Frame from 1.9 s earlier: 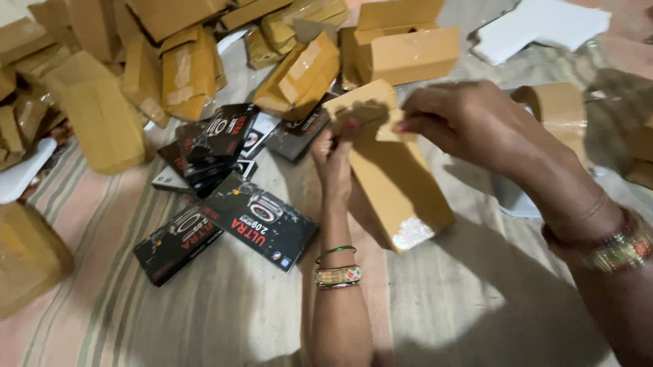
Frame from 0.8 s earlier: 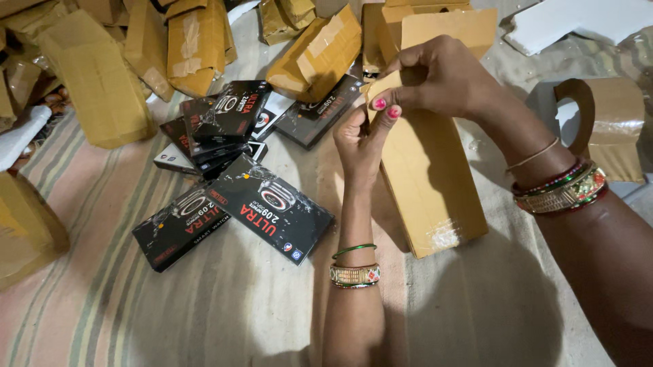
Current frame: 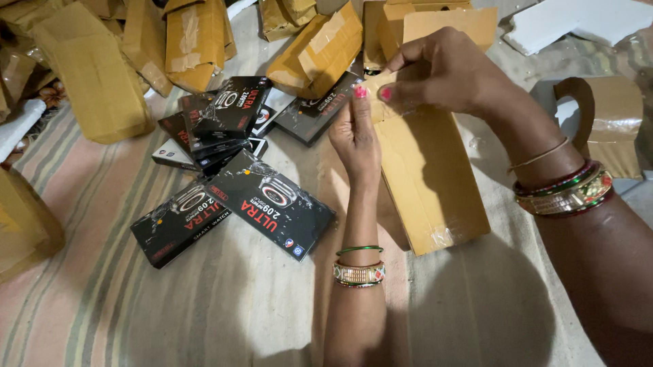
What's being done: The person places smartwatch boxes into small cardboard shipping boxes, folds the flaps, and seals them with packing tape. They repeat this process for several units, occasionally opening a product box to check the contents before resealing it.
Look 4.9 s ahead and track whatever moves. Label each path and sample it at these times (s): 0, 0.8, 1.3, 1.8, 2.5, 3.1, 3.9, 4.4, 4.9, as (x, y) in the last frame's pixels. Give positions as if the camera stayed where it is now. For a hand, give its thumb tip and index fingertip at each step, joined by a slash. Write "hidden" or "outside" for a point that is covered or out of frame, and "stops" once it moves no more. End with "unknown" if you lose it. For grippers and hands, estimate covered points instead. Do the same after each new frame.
flat brown cardboard shipping box: (424, 168) (429, 170) (421, 171) (429, 172) (428, 170) (413, 171) (424, 179) (490, 177) (489, 185)
strip of brown packing tape: (380, 100) (389, 99) (375, 109) (396, 104) (396, 102) (388, 106) hidden hidden hidden
left hand: (360, 93)/(374, 94) (374, 95)/(382, 93) (355, 97)/(366, 95) (374, 97)/(363, 87) (366, 97)/(376, 100) (375, 103)/(345, 88) (317, 100)/(337, 95) (497, 143)/(451, 62) (445, 129)/(436, 120)
right hand: (389, 99)/(390, 78) (391, 84)/(386, 68) (393, 91)/(390, 86) (399, 83)/(399, 76) (426, 82)/(435, 33) (407, 193)/(448, 115) (412, 211)/(438, 106) (610, 107)/(547, 68) (560, 107)/(542, 81)

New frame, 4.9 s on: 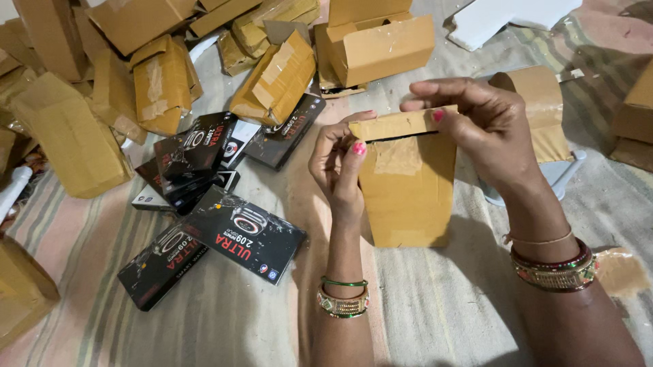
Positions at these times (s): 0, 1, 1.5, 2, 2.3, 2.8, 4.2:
flat brown cardboard shipping box: (407, 181) (407, 185) (408, 188) (409, 193) (406, 196) (375, 143) (522, 34)
left hand: (363, 142)/(356, 136) (368, 146)/(372, 131) (391, 148)/(381, 134) (402, 142)/(392, 133) (384, 141)/(385, 134) (339, 142)/(310, 122) (275, 142)/(295, 120)
right hand: (438, 108)/(420, 91) (419, 145)/(416, 123) (419, 152)/(416, 130) (411, 146)/(406, 129) (405, 148)/(402, 132) (380, 167)/(387, 114) (511, 115)/(592, 34)

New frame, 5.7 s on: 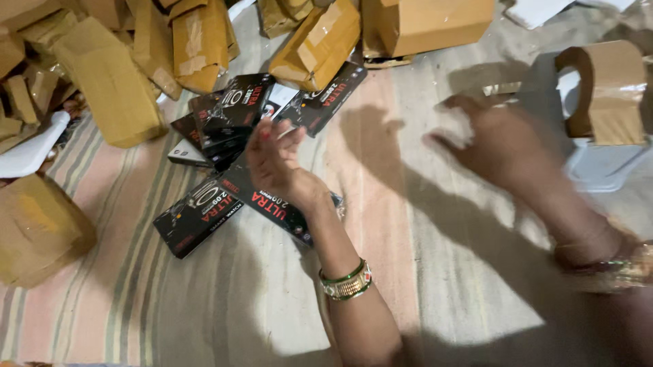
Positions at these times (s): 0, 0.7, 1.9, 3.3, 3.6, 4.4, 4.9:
black ULTRA smartwatch box: (273, 202) (382, 111) (374, 124) outside outside (549, 38) (544, 53)
brown cardboard shipping box with long flaps: (434, 22) (434, 22) (434, 22) outside outside (464, 198) (471, 168)
left hand: (272, 134)/(266, 121) (279, 129)/(275, 124) (347, 102)/(336, 86) (430, 26)/outside (446, 14)/(426, 19) (426, 174)/(424, 131) (400, 140)/(402, 98)
right hand: (417, 142)/(431, 113) (401, 151)/(394, 116) (389, 184)/(409, 114) (534, 54)/(534, 30) (565, 48)/(580, 21) (515, 101)/(512, 53) (486, 121)/(489, 80)

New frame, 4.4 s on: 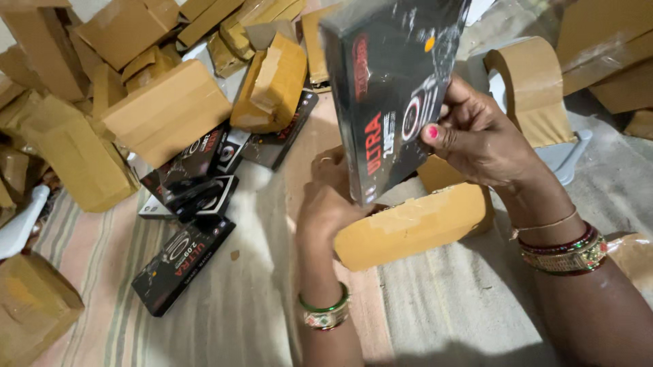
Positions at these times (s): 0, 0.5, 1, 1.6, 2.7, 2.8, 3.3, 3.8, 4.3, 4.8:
black ULTRA smartwatch box: (398, 97) (382, 117) (369, 145) (366, 173) (384, 194) (384, 194) (384, 194) (384, 194) (384, 194) hidden
brown cardboard shipping box with long flaps: (413, 219) (408, 193) (406, 206) (407, 213) (414, 192) (414, 192) (409, 189) (411, 191) (411, 192) (411, 197)
left hand: (378, 199)/(370, 158) (344, 173)/(337, 136) (331, 175)/(329, 157) (337, 173)/(332, 146) (341, 168)/(339, 140) (344, 168)/(340, 137) (356, 164)/(340, 154) (383, 221)/(383, 164) (364, 204)/(331, 137) (361, 201)/(333, 165)
right hand: (429, 127)/(416, 84) (410, 148)/(402, 111) (414, 165)/(395, 132) (445, 165)/(412, 133) (429, 152)/(421, 137) (427, 141)/(423, 125) (441, 243)/(435, 234) (470, 168)/(472, 163) (462, 197)/(460, 103) (480, 230)/(462, 143)

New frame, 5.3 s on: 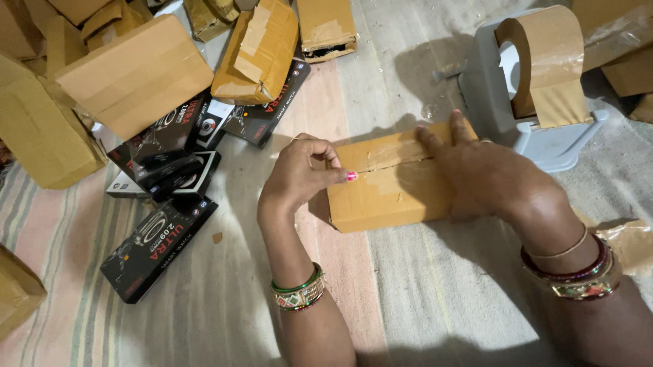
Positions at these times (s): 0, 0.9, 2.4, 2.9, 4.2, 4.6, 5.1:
brown cardboard shipping box with long flaps: (403, 178) (389, 145) (403, 153) (396, 147) (393, 156) (383, 161) (394, 153)
strip of brown packing tape: hidden hidden (587, 131) (514, 144) hidden (378, 146) (395, 132)
left hand: (348, 178)/(332, 171) (532, 142)/(581, 48) (440, 141)/(428, 108) (373, 154)/(371, 137) (364, 162)/(339, 124) (347, 164)/(324, 124) (325, 171)/(313, 142)
right hand: (448, 212)/(422, 126) (601, 74)/(618, 86) (584, 141)/(581, 156) (523, 148)/(521, 153) (348, 142)/(350, 93) (385, 94)/(394, 72) (309, 148)/(313, 118)

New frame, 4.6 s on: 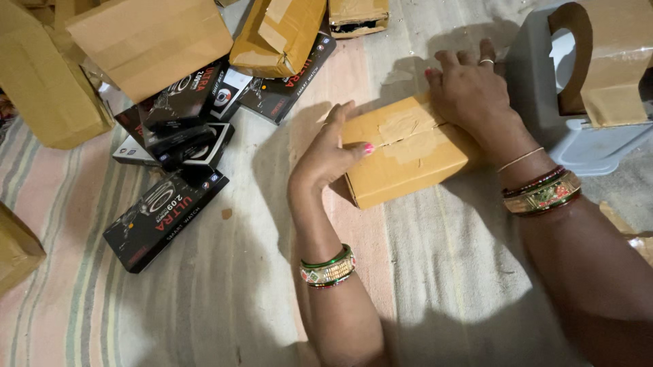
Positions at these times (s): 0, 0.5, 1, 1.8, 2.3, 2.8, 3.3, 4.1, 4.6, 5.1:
brown cardboard shipping box with long flaps: (410, 148) (424, 140) (415, 141) (533, 127) hidden hidden hidden hidden hidden hidden
black ULTRA smartwatch box: (286, 87) (286, 87) (286, 87) (286, 87) (286, 87) (286, 87) (286, 87) (316, 85) (392, 101) (416, 123)
strip of brown packing tape: (406, 131) (429, 116) (415, 123) (517, 129) hidden hidden hidden hidden hidden hidden
left hand: (371, 147)/(350, 100) (346, 153)/(335, 119) (350, 150)/(336, 124) (372, 148)/(361, 96) (338, 113)/(316, 82) (331, 115)/(302, 101) (288, 108)/(284, 112) (313, 100)/(316, 112) (330, 157)/(348, 112) (385, 80)/(387, 73)
right hand: (423, 72)/(434, 48) (334, 126)/(339, 92) (450, 63)/(473, 48) outside outside (580, 107)/(586, 75) (406, 104)/(400, 85) (419, 100)/(411, 109) (463, 71)/(456, 62) (421, 95)/(419, 79)

